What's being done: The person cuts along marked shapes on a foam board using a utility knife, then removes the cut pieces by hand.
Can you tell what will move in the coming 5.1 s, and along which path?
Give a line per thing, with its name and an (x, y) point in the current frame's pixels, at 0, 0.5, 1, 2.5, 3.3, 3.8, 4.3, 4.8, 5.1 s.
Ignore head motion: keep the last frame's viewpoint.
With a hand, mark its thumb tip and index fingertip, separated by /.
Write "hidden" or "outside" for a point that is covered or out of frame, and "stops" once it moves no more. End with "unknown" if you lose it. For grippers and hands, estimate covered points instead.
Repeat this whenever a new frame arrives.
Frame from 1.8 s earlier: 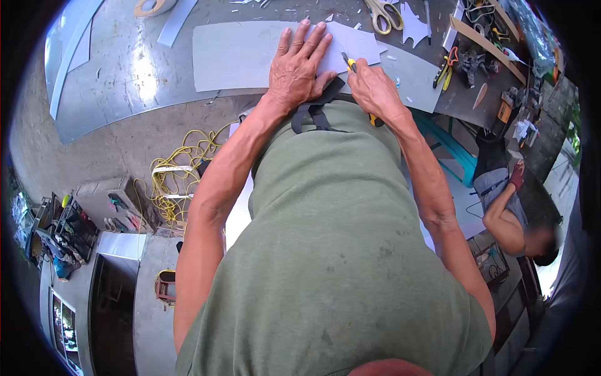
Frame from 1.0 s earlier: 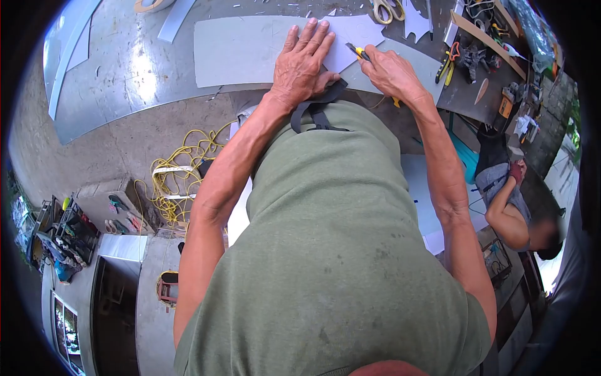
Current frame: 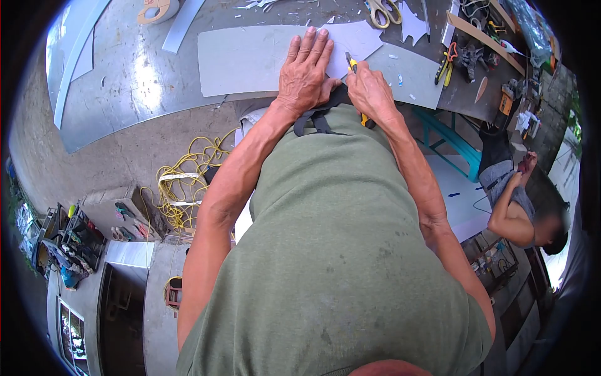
yellow and black utility knife: (355, 70) (364, 80) (360, 76) (347, 81) (364, 169) (369, 214) (402, 204) (392, 195) (386, 187)
small white foam board piece: (344, 46) (344, 46) (343, 50) (331, 56) stops
right hand: (351, 71)/(361, 75) (356, 72)/(360, 83) (356, 79)/(363, 83) (343, 82)/(351, 88) (358, 173)/(360, 172) (367, 212)/(360, 214) (392, 209)/(383, 208) (391, 196)/(380, 199) (386, 174)/(381, 175)

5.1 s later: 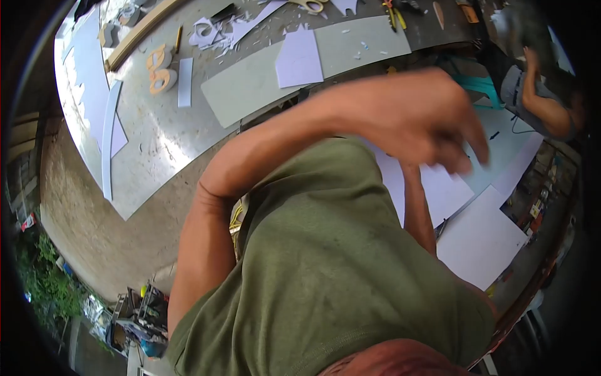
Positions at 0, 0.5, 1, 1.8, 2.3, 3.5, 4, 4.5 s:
yellow and black utility knife: (398, 128) (384, 125) (376, 151) (390, 159) (347, 85) (320, 71) (318, 68) (315, 68)
left hand: (464, 182)/(484, 163) (254, 228)/(250, 226) (251, 227)/(247, 226) (244, 193)/(237, 192) (276, 91)/(264, 56) unknown
right hand: (390, 116)/(389, 122) (378, 119)/(380, 124) (365, 152)/(368, 148) (385, 157)/(383, 157) (343, 83)/(345, 85) (318, 78)/(327, 79) (322, 78)/(329, 75) (320, 82)/(325, 76)

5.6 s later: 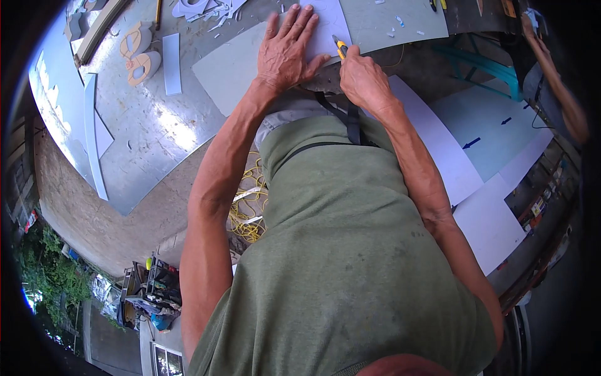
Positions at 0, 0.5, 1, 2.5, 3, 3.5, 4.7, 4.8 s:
yellow and black utility knife: (343, 51) (344, 54) (353, 43) (354, 43) (351, 48) (359, 39) (358, 45) (357, 46)
left hand: (331, 55)/(319, 14) (329, 55)/(315, 15) (334, 66)/(333, 16) (335, 69)/(333, 16) (336, 69)/(334, 16) (343, 66)/(329, 18) (339, 62)/(329, 15) (338, 62)/(329, 15)
right hand: (342, 63)/(354, 63) (345, 65)/(355, 65) (360, 52)/(368, 47) (364, 53)/(369, 49) (360, 61)/(366, 56) (371, 46)/(374, 44) (367, 58)/(372, 54) (364, 59)/(369, 58)

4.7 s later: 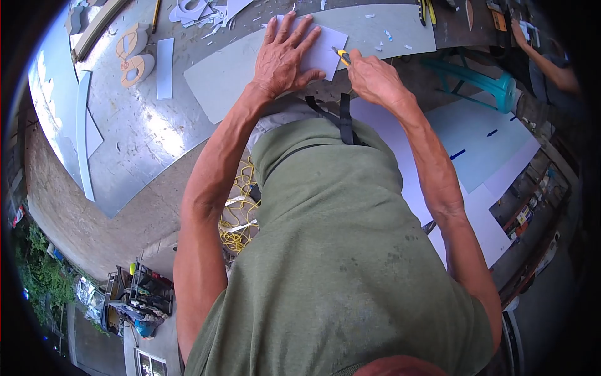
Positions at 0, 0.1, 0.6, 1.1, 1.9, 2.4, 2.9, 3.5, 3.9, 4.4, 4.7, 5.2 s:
yellow and black utility knife: (346, 58) (345, 59) (344, 60) (349, 50) (352, 52) (349, 55) (344, 55) (346, 55) (340, 55) (343, 50) stops
left hand: (326, 74)/(319, 28) (325, 74)/(319, 28) (326, 74)/(319, 28) (326, 73)/(314, 35) (328, 74)/(314, 37) (328, 74)/(313, 37) (327, 73)/(313, 38) (327, 73)/(313, 38) (329, 76)/(305, 45) (320, 71)/(303, 41) (316, 70)/(308, 41) (316, 70)/(308, 41)
right hand: (354, 71)/(359, 68) (351, 72)/(356, 71) (350, 73)/(355, 73) (354, 59)/(363, 56) (356, 63)/(365, 61) (350, 66)/(361, 66) (345, 65)/(353, 65) (345, 66)/(351, 64) (343, 66)/(353, 64) (337, 60)/(349, 61) (336, 57)/(347, 57) (337, 57)/(348, 55)

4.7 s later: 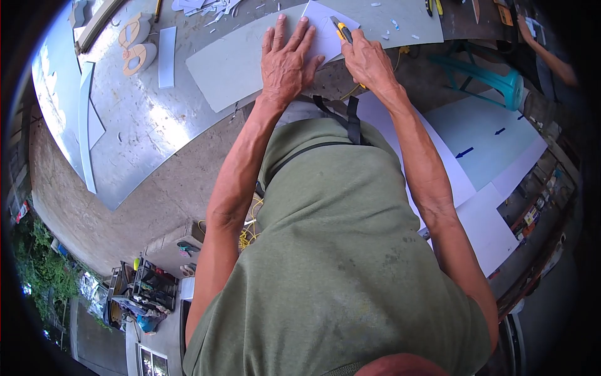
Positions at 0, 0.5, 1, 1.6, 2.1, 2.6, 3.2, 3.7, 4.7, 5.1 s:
yellow and black utility knife: (347, 36) (344, 35) (346, 28) (344, 23) (351, 28) (342, 35) (338, 29) (337, 33) (339, 39) (340, 41)
left hand: (322, 57)/(313, 28) (322, 57)/(313, 28) (323, 61)/(313, 28) (325, 64)/(313, 25) (332, 63)/(313, 27) (314, 64)/(312, 15) (320, 70)/(315, 18) (315, 72)/(316, 21) (319, 70)/(317, 20) unknown
right hand: (342, 44)/(353, 45) (342, 44)/(354, 43) (352, 37)/(360, 37) (349, 36)/(361, 40) (346, 33)/(358, 36) (339, 39)/(349, 42) (338, 39)/(349, 40) (337, 47)/(345, 45) (339, 51)/(348, 52) (339, 54)/(349, 54)

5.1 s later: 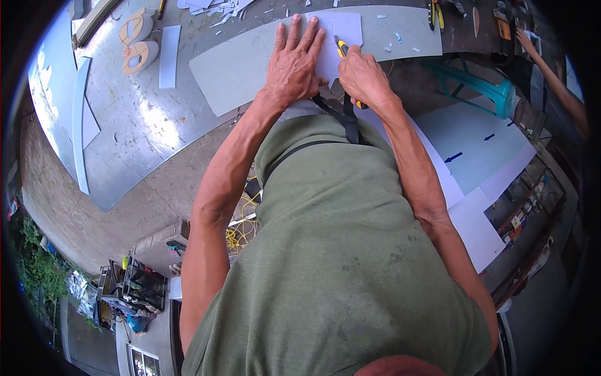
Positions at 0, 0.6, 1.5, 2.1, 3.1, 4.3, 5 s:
yellow and black utility knife: (345, 52) (348, 52) (352, 57) (342, 48) (341, 47) (378, 52) (362, 54)
right hand: (343, 65)/(353, 64) (352, 60)/(358, 63) (352, 63)/(359, 63) (341, 55)/(351, 55) (343, 57)/(353, 56) (367, 56)/(375, 60) (347, 47)/(353, 47)

